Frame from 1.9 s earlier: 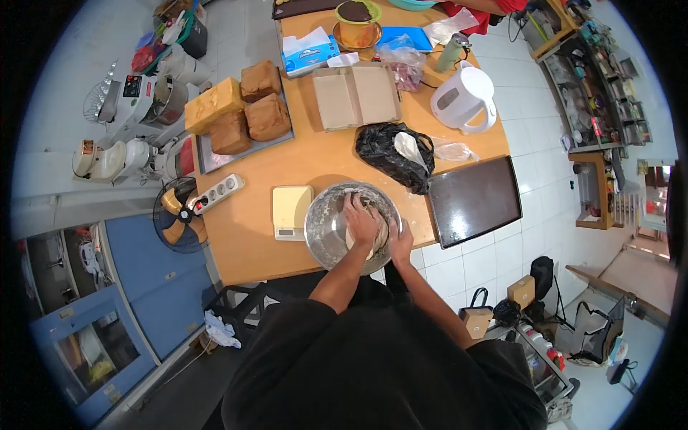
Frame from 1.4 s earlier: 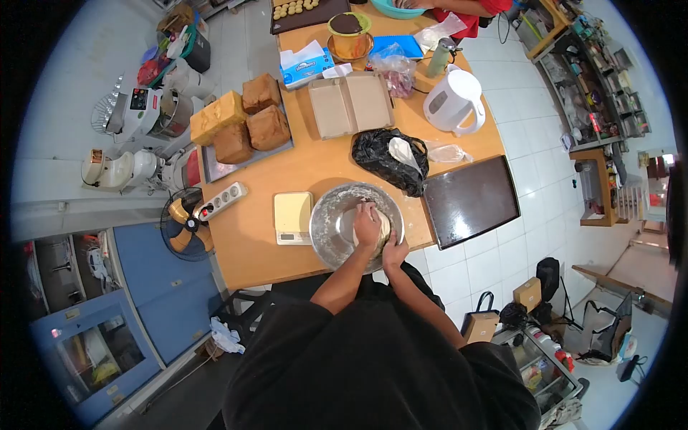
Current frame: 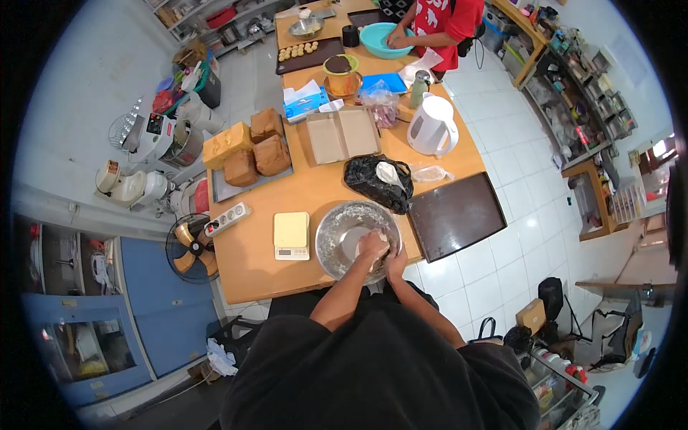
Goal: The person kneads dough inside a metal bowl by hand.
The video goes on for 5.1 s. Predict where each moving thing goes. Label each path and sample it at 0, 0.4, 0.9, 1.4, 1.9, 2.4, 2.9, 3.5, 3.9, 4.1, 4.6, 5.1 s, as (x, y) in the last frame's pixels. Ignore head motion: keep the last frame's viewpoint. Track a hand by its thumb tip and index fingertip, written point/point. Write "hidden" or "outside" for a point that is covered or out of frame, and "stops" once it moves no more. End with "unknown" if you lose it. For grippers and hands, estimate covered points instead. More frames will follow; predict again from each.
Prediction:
pale dough lump: (374, 247) (372, 255) (367, 251) (361, 257) (356, 257) (355, 258) (352, 246) (356, 252) (350, 259) (355, 260) (351, 260) (366, 259)
left hand: (384, 244)/(377, 232) (361, 250)/(365, 242) (382, 237)/(371, 226) (357, 249)/(358, 243) (377, 252)/(367, 239) (367, 261)/(358, 250) (365, 228)/(360, 224) (369, 257)/(365, 249) (373, 250)/(363, 234) (372, 269)/(366, 253) (345, 245)/(345, 247) (383, 249)/(376, 249)

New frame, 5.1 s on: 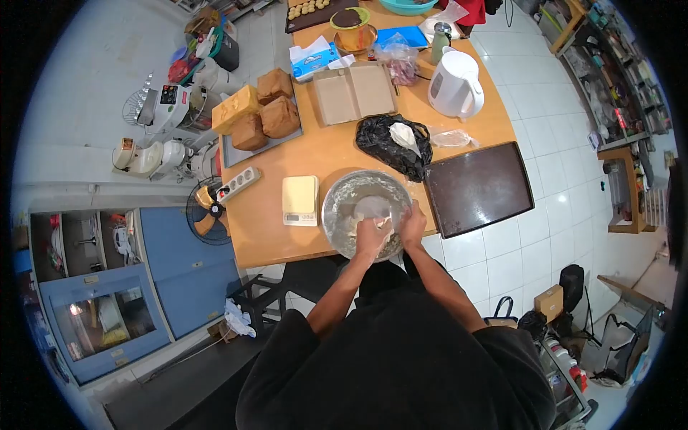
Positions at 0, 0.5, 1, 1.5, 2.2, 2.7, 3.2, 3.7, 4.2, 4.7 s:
pale dough lump: (371, 231) (365, 220) (372, 216) (374, 213) (360, 216) (360, 220) (362, 223) (358, 223) (371, 219) (369, 215)
left hand: (390, 223)/(383, 221) (359, 218)/(354, 205) (391, 209)/(380, 196) (374, 221)/(362, 209) (350, 242)/(334, 237) (341, 234)/(329, 227) (338, 228)/(327, 217) stops
right hand: (409, 211)/(408, 203) (414, 210)/(415, 204) (412, 212)/(413, 208) (410, 221)/(416, 211) (352, 211)/(351, 194) (368, 237)/(371, 229) (357, 224)/(353, 211) (362, 247)/(367, 236) (357, 206)/(363, 197) (352, 221)/(353, 202)

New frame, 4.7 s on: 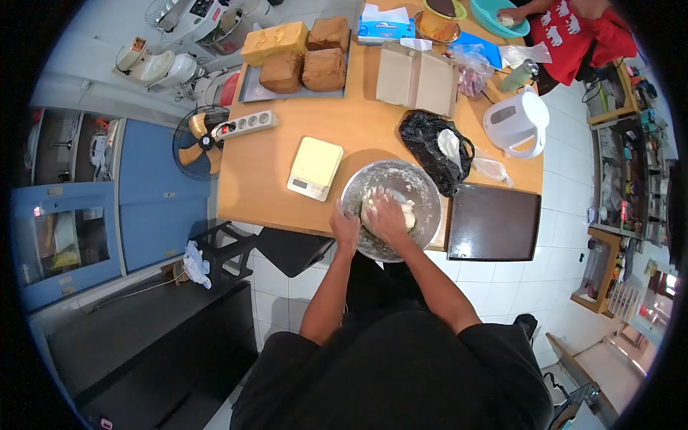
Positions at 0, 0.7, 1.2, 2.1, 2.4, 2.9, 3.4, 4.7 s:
pale dough lump: (388, 212) (384, 223) (386, 216) (387, 227) (390, 227) (397, 222) (389, 217) (392, 219)
left hand: (348, 212)/(344, 199) (351, 210)/(339, 194) (355, 211)/(348, 197) (357, 211)/(347, 192) (358, 207)/(346, 188) (360, 203)/(352, 187) (359, 195)/(351, 177) (355, 213)/(344, 201)
right hand: (368, 212)/(376, 191) (375, 256)/(381, 240) (376, 233)/(395, 207) (378, 238)/(381, 222) (397, 251)/(403, 226) (371, 230)/(368, 216) (374, 202)/(377, 195) (377, 220)/(388, 213)

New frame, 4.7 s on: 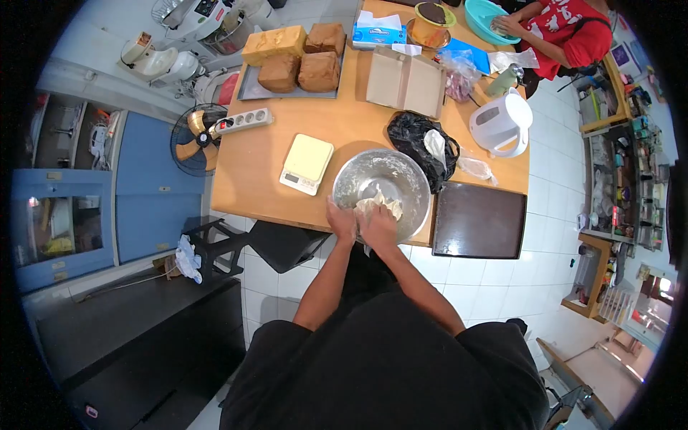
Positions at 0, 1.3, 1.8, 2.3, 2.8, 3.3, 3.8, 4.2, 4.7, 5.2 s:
pale dough lump: (377, 212) (383, 209) (384, 215) (384, 212) (387, 211) (382, 205) (384, 205) (390, 224) (372, 216) (371, 210)
metal mixing bowl: (381, 197) (378, 198) (380, 197) (382, 197) (383, 196) (384, 197) (383, 194) (391, 205) (388, 206) (393, 213)
left hand: (343, 206)/(333, 195) (339, 201)/(340, 195) (343, 205)/(341, 198) (345, 211)/(339, 204) (346, 207)/(340, 204) (348, 213)/(339, 206) (346, 208)/(336, 200) (352, 205)/(346, 196) (365, 173)/(350, 155) (359, 227)/(353, 221)
right hand: (363, 212)/(374, 206) (377, 192)/(381, 190) (384, 212)/(384, 203) (384, 199)/(391, 190) (369, 212)/(380, 207) (372, 201)/(381, 184) (368, 213)/(376, 200) (395, 232)/(407, 231) (378, 209)/(382, 197) (366, 204)/(373, 190)

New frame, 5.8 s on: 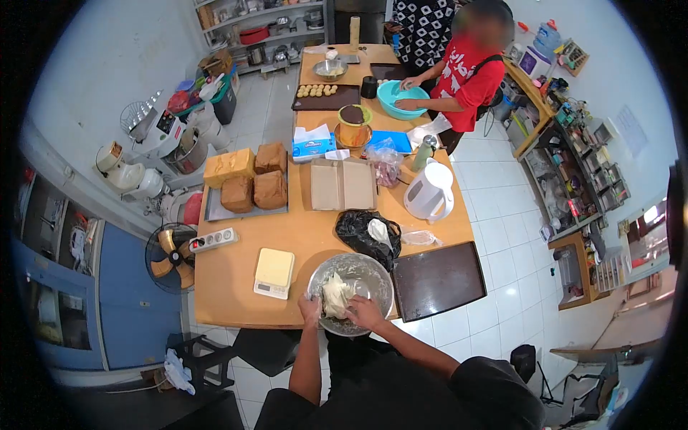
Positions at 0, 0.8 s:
right hand: (344, 314)/(348, 306) (323, 296)/(329, 279)

